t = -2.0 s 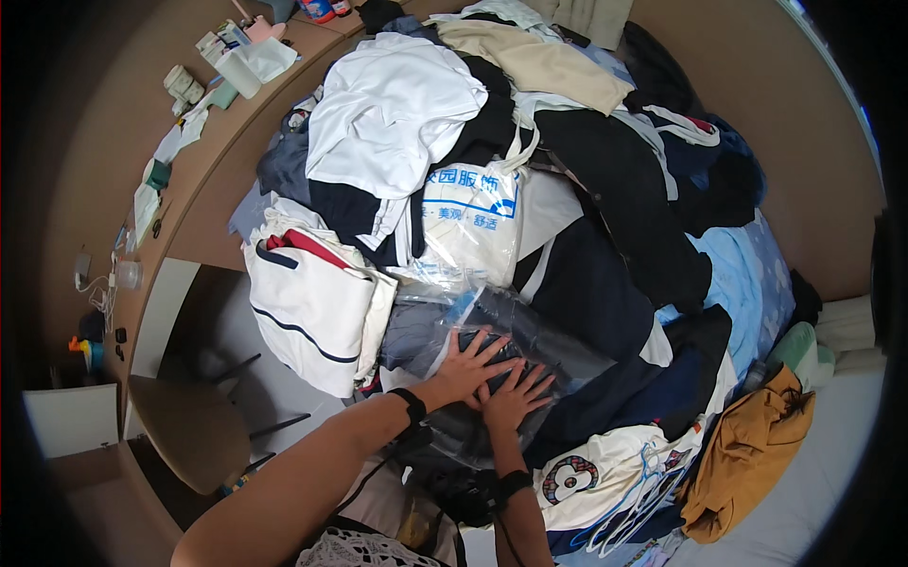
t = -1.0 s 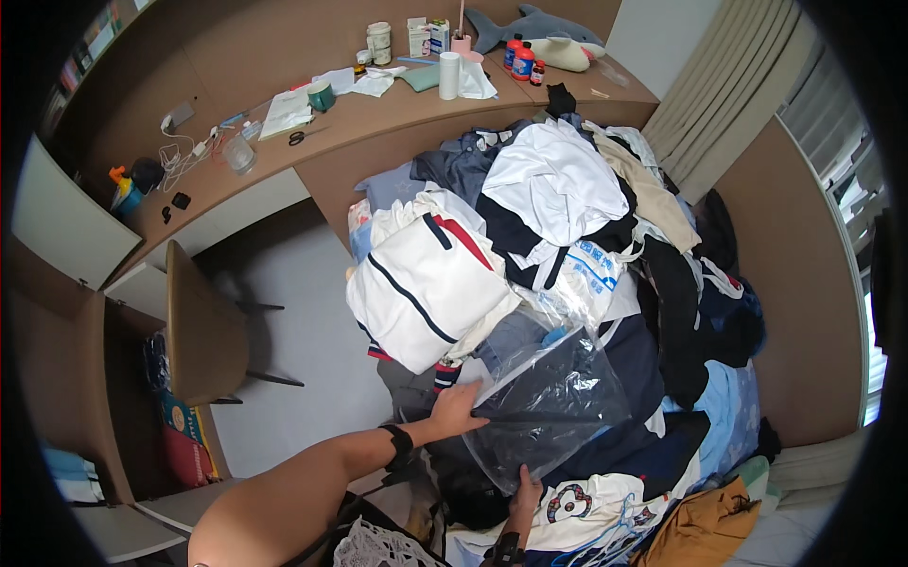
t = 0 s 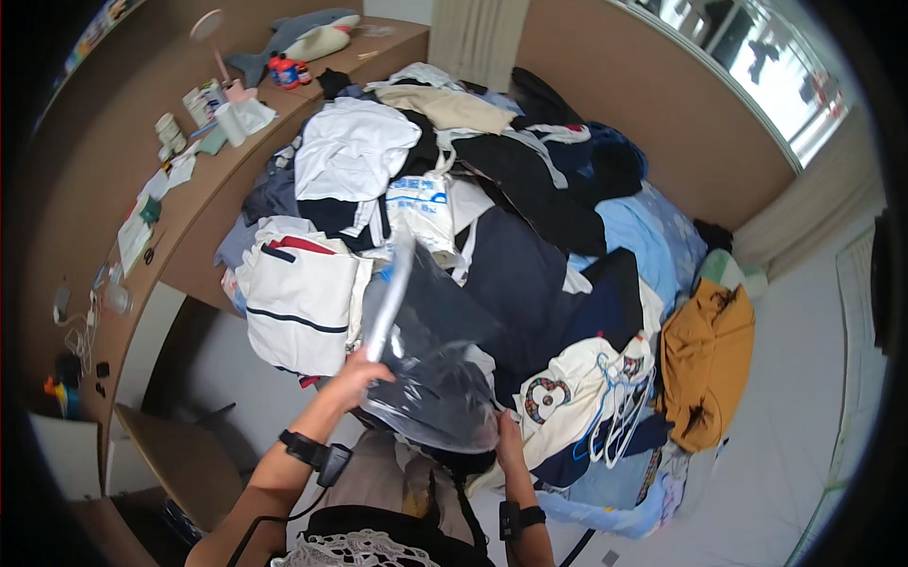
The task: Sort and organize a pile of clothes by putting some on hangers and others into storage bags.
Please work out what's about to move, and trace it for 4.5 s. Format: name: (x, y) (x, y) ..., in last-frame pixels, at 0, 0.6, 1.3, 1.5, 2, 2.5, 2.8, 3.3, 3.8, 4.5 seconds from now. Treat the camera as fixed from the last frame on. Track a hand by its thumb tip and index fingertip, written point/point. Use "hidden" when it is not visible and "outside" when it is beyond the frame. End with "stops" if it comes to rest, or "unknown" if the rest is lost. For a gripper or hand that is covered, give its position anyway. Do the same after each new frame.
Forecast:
dark garment in clear plastic bag: (430, 354) (335, 234) (327, 220) stops
navy jacket with white sleeves: (516, 291) (516, 291) (519, 288) (515, 291) (520, 269) (482, 254) (513, 195) (596, 199) (641, 206) (470, 339)
gray-blue garment: (388, 306) (388, 306) (417, 328) (415, 330) (445, 375) (445, 375) (445, 375) (445, 375) hidden hidden
left hand: (391, 377)/(393, 344) (305, 295)/(294, 286) (374, 326)/(376, 306) (395, 346)/(399, 329) (463, 348)/(463, 306) (460, 220)/(473, 218) (522, 78)/(552, 109) (473, 41)/(487, 70) outside/(497, 35) (385, 344)/(369, 300)
right hand: (509, 409)/(488, 409) (507, 368)/(498, 369) (507, 349)/(504, 356) (521, 357)/(517, 364) (472, 337)/(478, 320) (497, 326)/(534, 296) (545, 289)/(574, 262) (850, 295)/(863, 271) unknown

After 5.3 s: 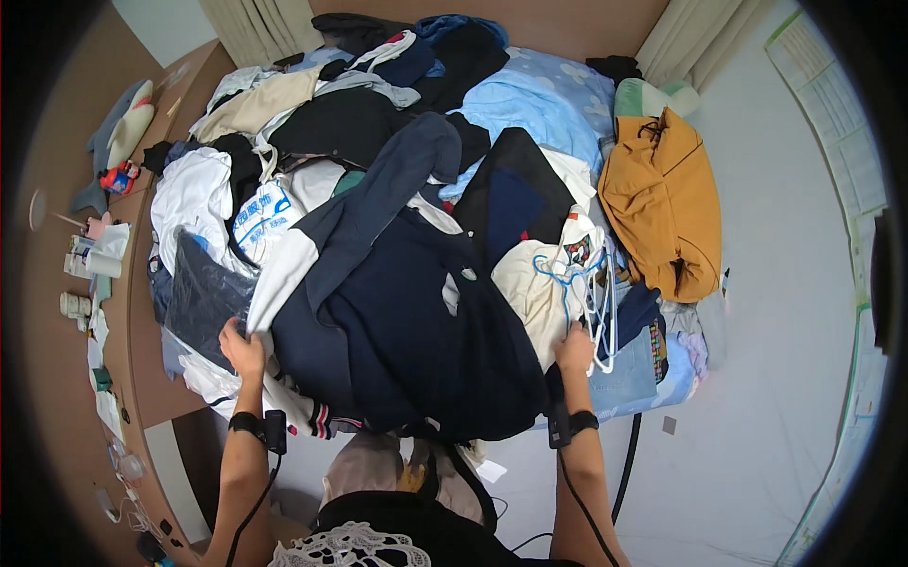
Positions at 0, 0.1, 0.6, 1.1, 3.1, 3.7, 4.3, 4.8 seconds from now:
navy jacket with white sleeves: (397, 319) (397, 319) (408, 319) (416, 319) (377, 333) (387, 320) (342, 289) (271, 386)
blue plastic hanger: (585, 291) (588, 294) (638, 321) (711, 278) (370, 319) (343, 272) (249, 208) (58, 275)
white plastic hangers: (599, 305) (602, 304) (618, 310) (613, 301) stops
left hand: (248, 335)/(234, 320) (259, 336)/(245, 314) (315, 331)/(315, 317) (323, 336)/(320, 319) (275, 337)/(265, 332) (248, 314)/(239, 324) (103, 332)/(111, 326) unknown
right hand: (564, 340)/(575, 328) (577, 336)/(584, 326) (652, 340)/(652, 333) (694, 337)/(697, 311) (463, 280)/(472, 265) (485, 202)/(490, 211) (399, 414)/(409, 386) (594, 411)/(675, 311)

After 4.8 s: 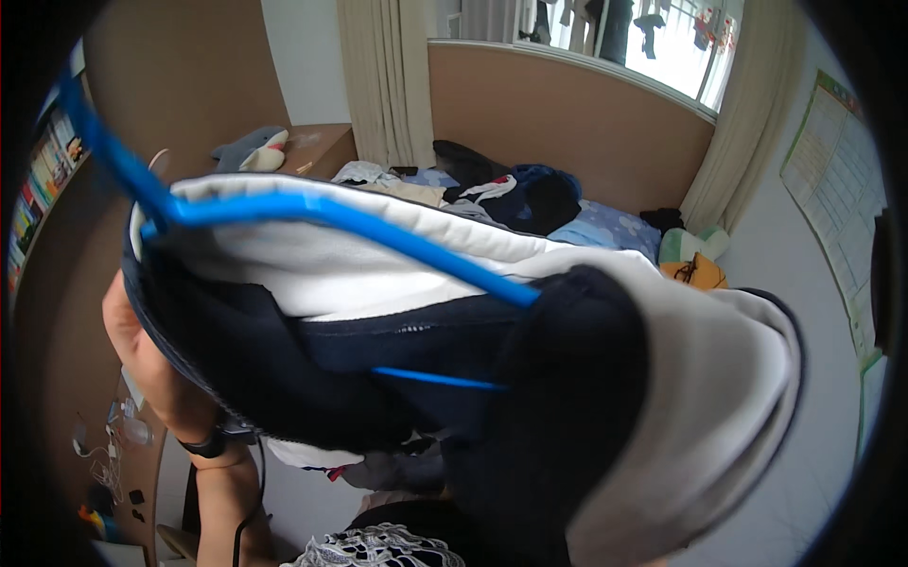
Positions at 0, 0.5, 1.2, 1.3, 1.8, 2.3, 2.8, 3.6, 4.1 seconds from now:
navy jacket with white sleeves: (454, 361) (461, 382) (465, 390) (459, 395) (468, 371) (470, 361) (463, 384) (457, 398) (446, 389)
blue plastic hanger: (284, 227) (458, 253) (464, 288) stops
left hand: (167, 272)/(177, 234) (401, 286)/(403, 258) (482, 360)/(484, 355) (486, 341)/(487, 338) (500, 307)/(491, 316) (487, 265)/(480, 271) (479, 319)/(478, 320) (436, 493)/(434, 494) (442, 464)/(441, 460)
right hand: (633, 377)/(665, 327) (543, 331)/(565, 294) (522, 354)/(529, 336) (509, 345)/(518, 328) (501, 313)/(503, 312) (468, 414)/(469, 412) (456, 509)/(459, 508) (466, 495)/(463, 499) (462, 482)/(456, 481)

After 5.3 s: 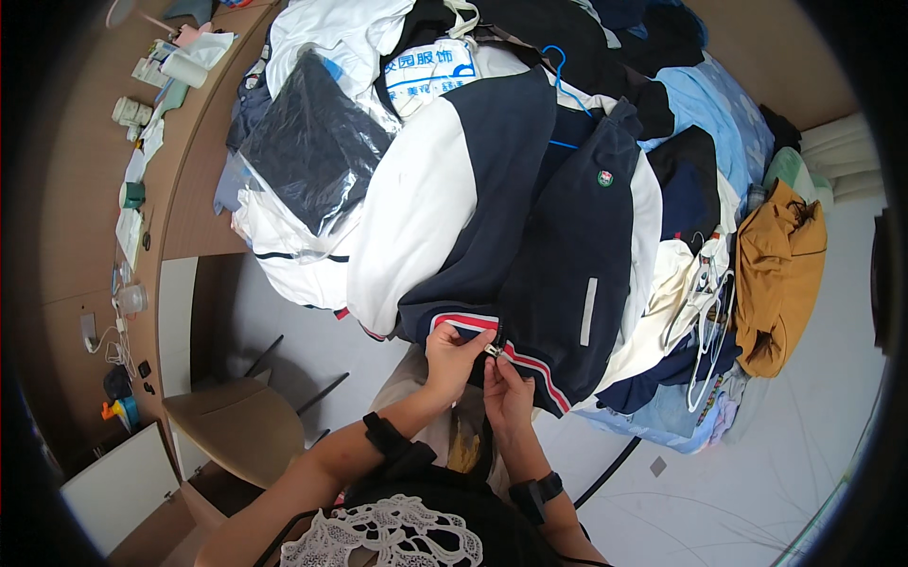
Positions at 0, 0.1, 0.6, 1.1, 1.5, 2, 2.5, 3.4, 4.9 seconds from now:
left hand: (492, 330)/(477, 337) (491, 331)/(475, 339) (489, 338)/(481, 342) (485, 345)/(489, 346) (475, 348)/(481, 348) (478, 346)/(482, 345) (475, 365)/(479, 362) (478, 382)/(479, 382) (455, 421)/(452, 420)
right hand: (502, 358)/(503, 355) (502, 357)/(503, 354) (509, 350)/(507, 346) (494, 357)/(499, 350) (489, 360)/(492, 351) (488, 364)/(497, 354) (489, 363)/(494, 355) (485, 374)/(487, 373) (595, 122)/(603, 123)

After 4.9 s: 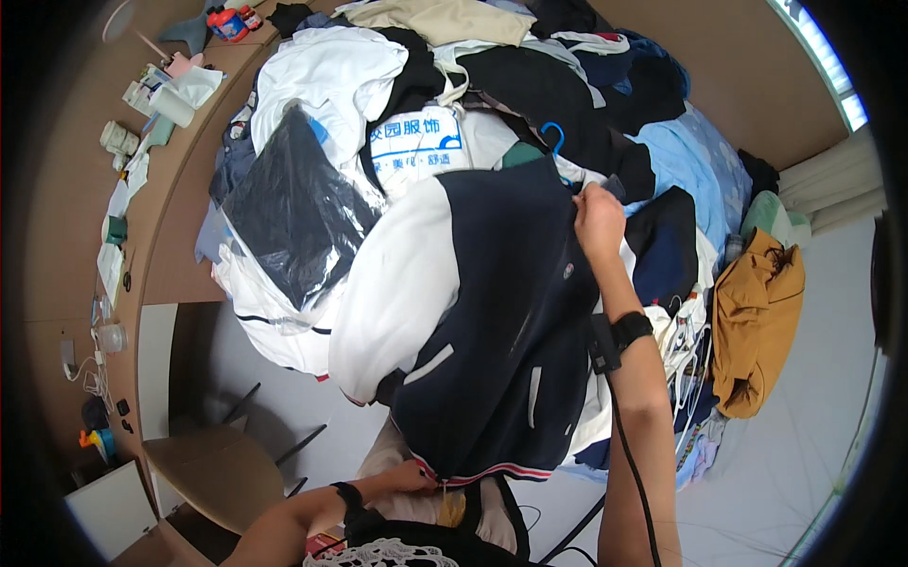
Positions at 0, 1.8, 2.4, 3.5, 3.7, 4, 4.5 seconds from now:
navy jacket with white sleeves: (490, 319) (492, 304) (483, 352) (150, 524) (142, 494) (246, 313) (304, 284)
gray-blue garment: hidden (426, 305) (426, 305) (426, 305) (426, 305) (426, 305) (436, 333)
left hand: (437, 483)/(433, 481) (400, 384)/(398, 375) (398, 311)/(389, 292) unknown
right hand: (578, 198)/(586, 200) (583, 231)/(593, 212) (606, 400)/(623, 387) (349, 564)/(310, 529) (313, 563)/(283, 526) (398, 413)/(400, 375) (513, 384)/(526, 359)

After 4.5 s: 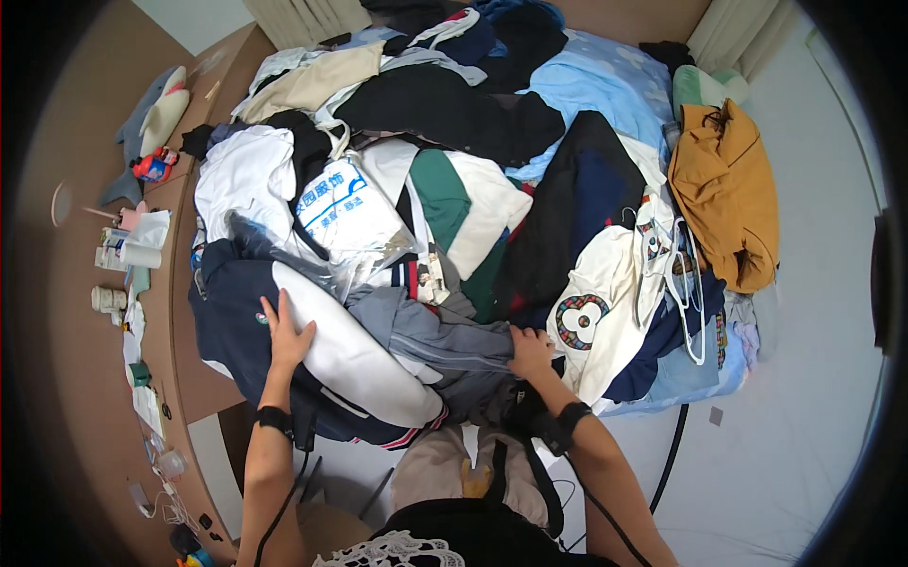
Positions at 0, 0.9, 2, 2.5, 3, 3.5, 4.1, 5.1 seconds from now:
navy jacket with white sleeves: (298, 347) (275, 336) stops
gray-blue garment: (440, 343) (390, 325) stops
black hoodie: (570, 210) (562, 211) (558, 222) (519, 250) (448, 291) (439, 287) (372, 308) (417, 305)
left hand: (312, 326)/(283, 291) (412, 384)/(408, 350) (399, 369)/(393, 345) (428, 333)/(452, 321) (376, 383)/(392, 373) (364, 374)/(351, 346) (266, 383)/(264, 368) (319, 408)/(310, 400)
right hand: (513, 357)/(516, 330) (530, 277)/(550, 271) (591, 264)/(592, 264) (450, 398)/(449, 385) (510, 340)/(525, 325) (397, 428)/(390, 410) (494, 292)/(500, 279) (532, 351)/(549, 334)

